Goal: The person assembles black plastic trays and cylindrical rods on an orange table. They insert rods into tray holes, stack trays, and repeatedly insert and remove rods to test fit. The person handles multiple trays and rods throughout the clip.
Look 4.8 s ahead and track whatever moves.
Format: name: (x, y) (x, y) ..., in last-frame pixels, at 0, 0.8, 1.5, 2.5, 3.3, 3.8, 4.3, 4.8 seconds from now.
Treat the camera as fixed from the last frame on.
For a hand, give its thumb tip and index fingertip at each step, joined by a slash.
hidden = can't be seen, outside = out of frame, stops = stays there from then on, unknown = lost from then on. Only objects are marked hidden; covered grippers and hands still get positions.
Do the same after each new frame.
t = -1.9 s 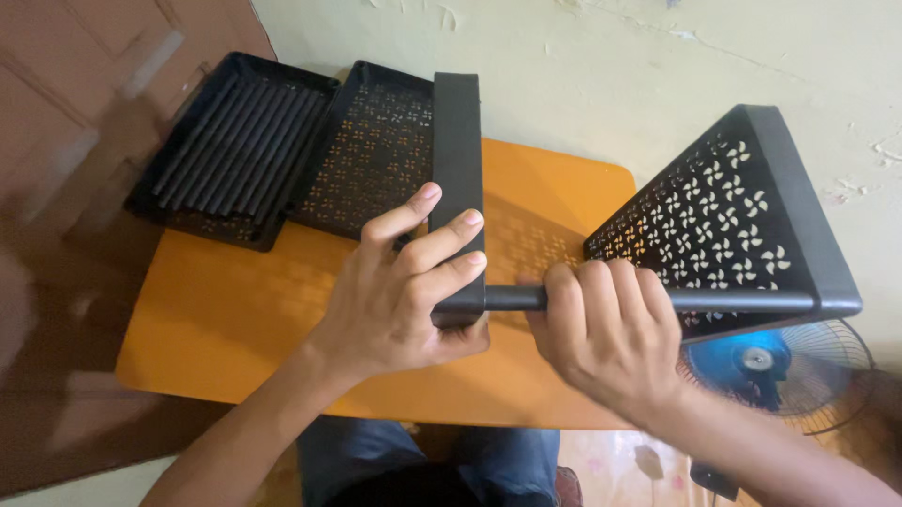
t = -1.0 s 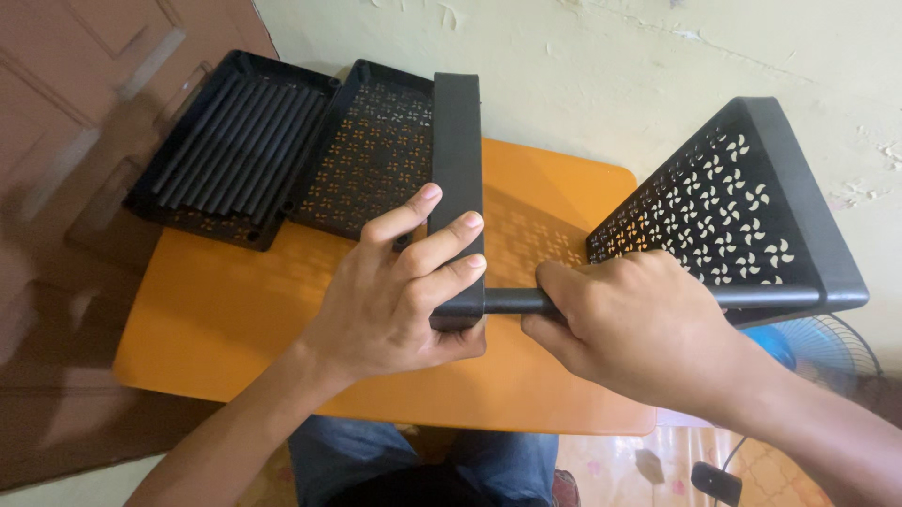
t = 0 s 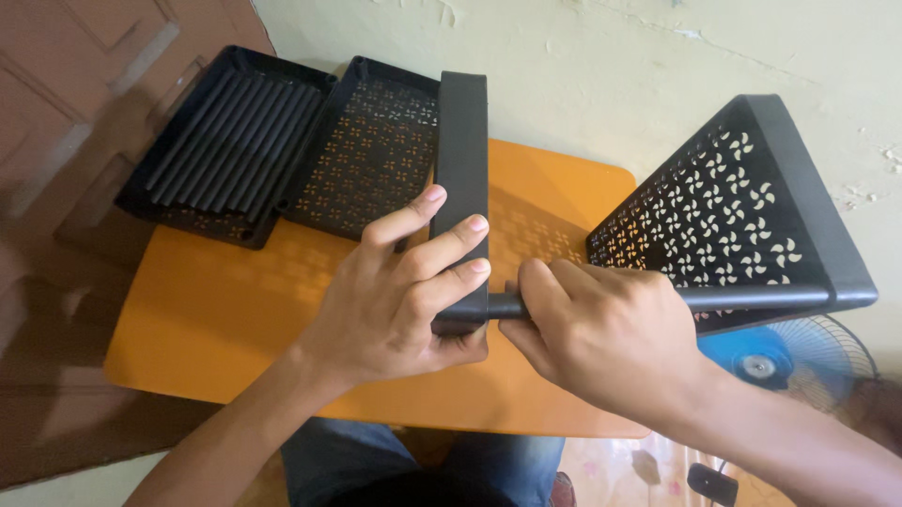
black perforated plastic tray: (462, 201) (454, 197) (455, 202) (420, 199) (386, 249) (359, 295) (463, 302) (484, 298)
black perforated plastic tray: (730, 218) (731, 223) (715, 212) (722, 206) (599, 367) (597, 318) (589, 257) (580, 254)
black cylindrical rod: (660, 301) (656, 301) (651, 294) (659, 282) hidden (853, 244) (705, 199) (668, 200)
left hand: (487, 317)/(478, 264) (485, 303)/(468, 261) (483, 313)/(473, 264) (469, 291)/(418, 240) (312, 262)/(239, 261) (213, 255)/(141, 251) (363, 197)/(331, 169) (393, 197)/(374, 180)
right hand: (507, 318)/(554, 307) (528, 309)/(539, 280) (505, 298)/(552, 306) (508, 272)/(555, 286) (650, 185)/(675, 196) (798, 102)/(782, 133) (703, 124)/(700, 146) (665, 149)/(654, 160)

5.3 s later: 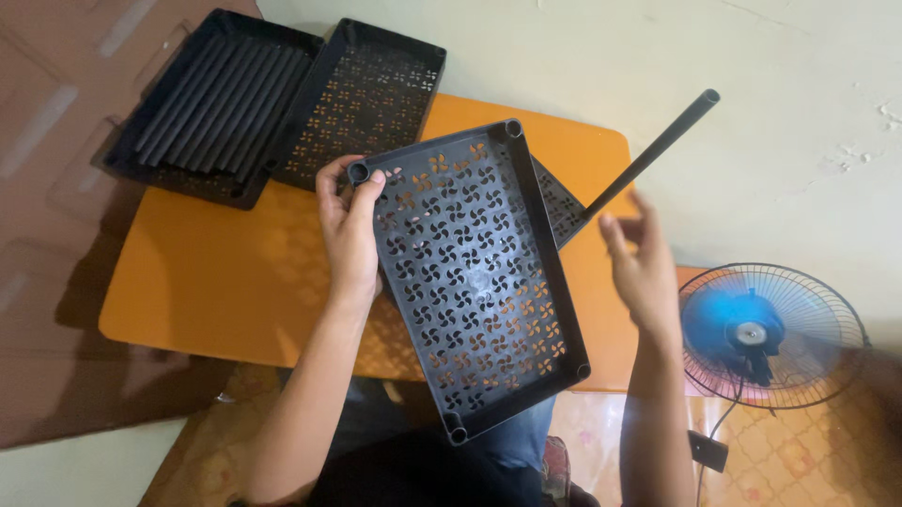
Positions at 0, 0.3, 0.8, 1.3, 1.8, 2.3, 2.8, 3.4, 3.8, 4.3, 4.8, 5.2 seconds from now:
black perforated plastic tray: (469, 276) (461, 282) (462, 279) (459, 278) (455, 276) (495, 221) (412, 201) (388, 254) (441, 256) (452, 248) (487, 202) (423, 178)
left hand: (376, 175)/(359, 159) (363, 178)/(345, 162) (390, 293)/(369, 252) (379, 290)/(365, 251) (374, 283)/(365, 246) (456, 341)/(447, 287) (397, 336)/(386, 265) (294, 309)/(316, 251) (341, 304)/(348, 265) (362, 294)/(366, 257) (421, 305)/(391, 244) (403, 333)/(421, 267)
right hand: (606, 222)/(630, 196) (546, 291)/(534, 278) (538, 304)/(525, 286) (538, 312)/(521, 291) (546, 318)/(526, 285) (540, 324)/(569, 269) (402, 378)/(434, 293) (455, 318)/(486, 268) (504, 323)/(516, 284) (534, 334)/(537, 281) (525, 369)/(552, 292) (439, 357)/(455, 305)

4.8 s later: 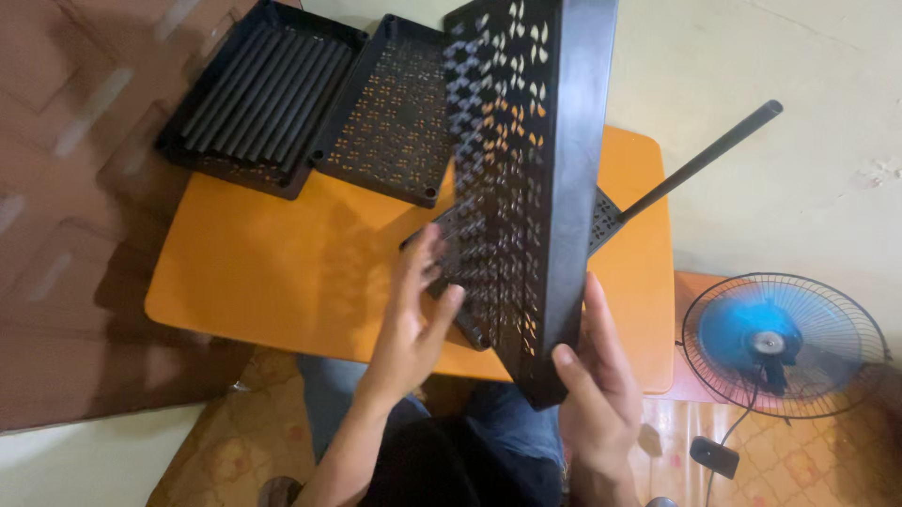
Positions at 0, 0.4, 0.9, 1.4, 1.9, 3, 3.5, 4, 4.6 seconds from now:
black perforated plastic tray: (528, 190) (469, 163) (411, 210) (349, 237) (393, 254) (482, 218) (475, 197) (499, 184) (507, 172)
black perforated plastic tray: (599, 223) (599, 223) (599, 223) (525, 233) (564, 265) (610, 265) stops
black cylindrical rod: (700, 161) (700, 161) (700, 161) (701, 155) (727, 149) (755, 128) stops
left hand: (457, 290)/(429, 228) (444, 314)/(458, 252) (375, 289)/(383, 259) (302, 303)/(306, 270) (321, 300)/(341, 269) (401, 233)/(433, 234) (409, 267)/(476, 270) (405, 249)/(442, 255) (449, 254)/(429, 217)
right hand: (558, 356)/(587, 282) (473, 341)/(495, 289) (491, 327)/(498, 299) (500, 322)/(507, 289) (563, 343)/(568, 335) (486, 337)/(499, 322) (476, 304)/(492, 292) (496, 289)/(513, 277) (514, 276)/(522, 265)

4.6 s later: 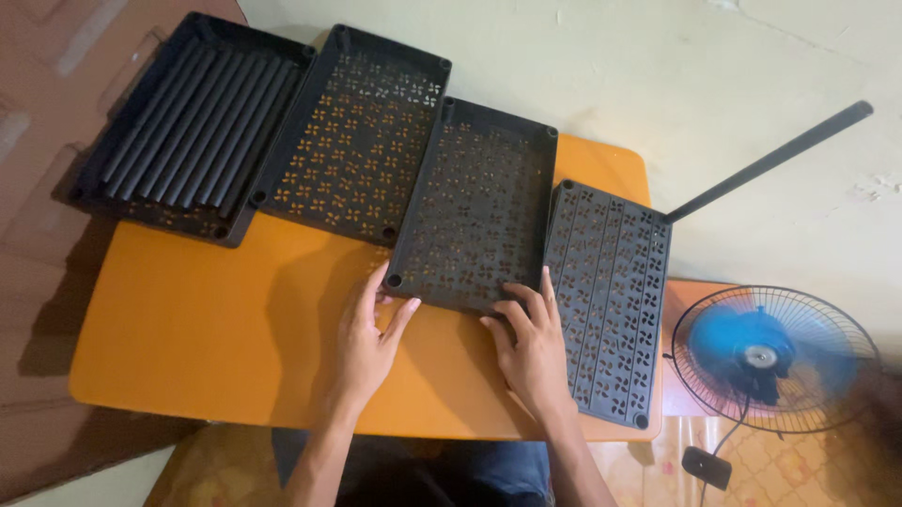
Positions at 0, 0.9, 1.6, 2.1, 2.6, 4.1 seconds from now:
black perforated plastic tray: (475, 208) (487, 173) stops
black perforated plastic tray: (603, 303) (603, 303) (603, 303) (601, 303) (598, 287) (293, 292)
black cylindrical rod: (768, 162) (768, 162) (768, 162) (813, 178) (869, 180) (604, 209)
left hand: (415, 301)/(390, 261) (426, 301)/(417, 273) (444, 316)/(430, 282) (547, 354)/(522, 304) (536, 366)/(508, 315) (197, 427)/(193, 332)
right hand: (489, 320)/(499, 308) (509, 300)/(514, 269) (517, 334)/(548, 290) (607, 372)/(656, 355) (610, 376)/(652, 354) (468, 177)/(464, 132)

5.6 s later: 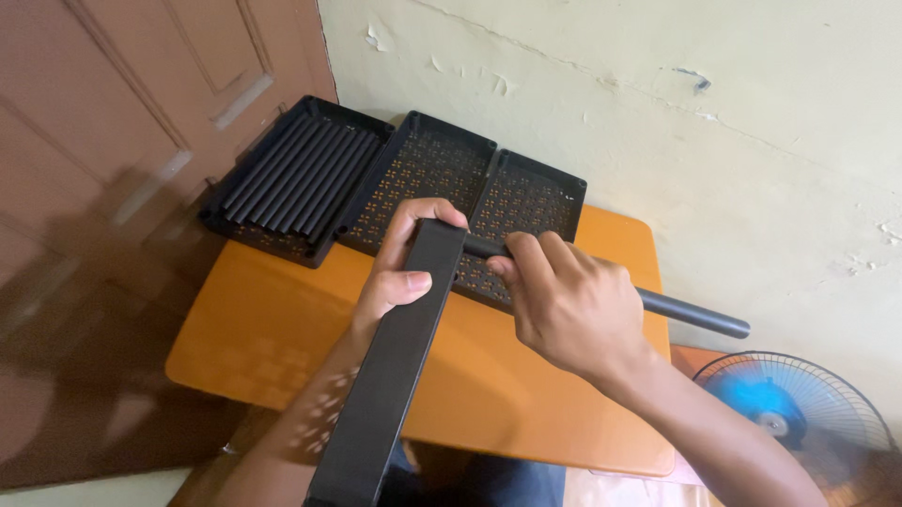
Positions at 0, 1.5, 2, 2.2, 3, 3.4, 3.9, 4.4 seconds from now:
black perforated plastic tray: (388, 366) (393, 374) (398, 375) (398, 371) (405, 357) (426, 346) (507, 308) (506, 309)
black cylindrical rod: (606, 286) (592, 291) (602, 287) (600, 291) (576, 293) (567, 304) (668, 334) (625, 297)
left hand: (418, 285)/(451, 222) (423, 291)/(447, 226) (423, 289)/(449, 225) (421, 287)/(448, 221) (425, 274)/(449, 216) (439, 266)/(455, 205) (497, 193)/(453, 162) (452, 249)/(451, 220)
right hand: (497, 262)/(517, 252) (496, 264)/(510, 259) (487, 275)/(510, 248) (488, 273)/(506, 248) (491, 259)/(498, 251) (506, 263)/(503, 254) (633, 314)/(638, 273) (608, 240)/(625, 227)

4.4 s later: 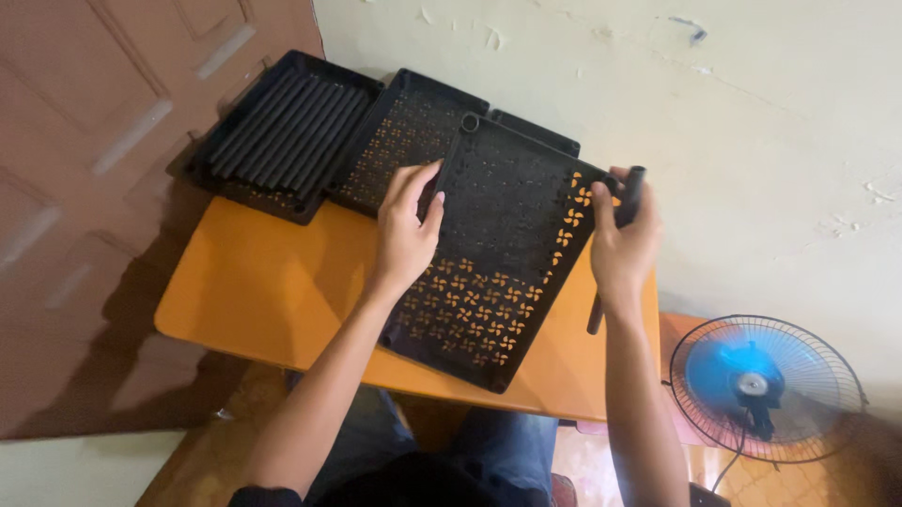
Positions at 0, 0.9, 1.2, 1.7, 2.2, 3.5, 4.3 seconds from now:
black perforated plastic tray: (493, 253) (472, 259) stops
black cylindrical rod: (616, 251) (498, 256) (458, 273) (422, 284) (390, 291) (401, 288) (385, 296)
left hand: (440, 194)/(439, 163) (432, 223)/(426, 215) (452, 337)/(444, 326) (417, 374)/(421, 361) (325, 337)/(320, 321) (407, 223)/(392, 187) (299, 290)/(282, 259)
right hand: (599, 186)/(618, 173) (520, 192)/(485, 178) (470, 211)/(442, 200) (418, 225)/(415, 204) (471, 254)/(474, 233) (392, 401)/(401, 380) (500, 321)/(498, 304)

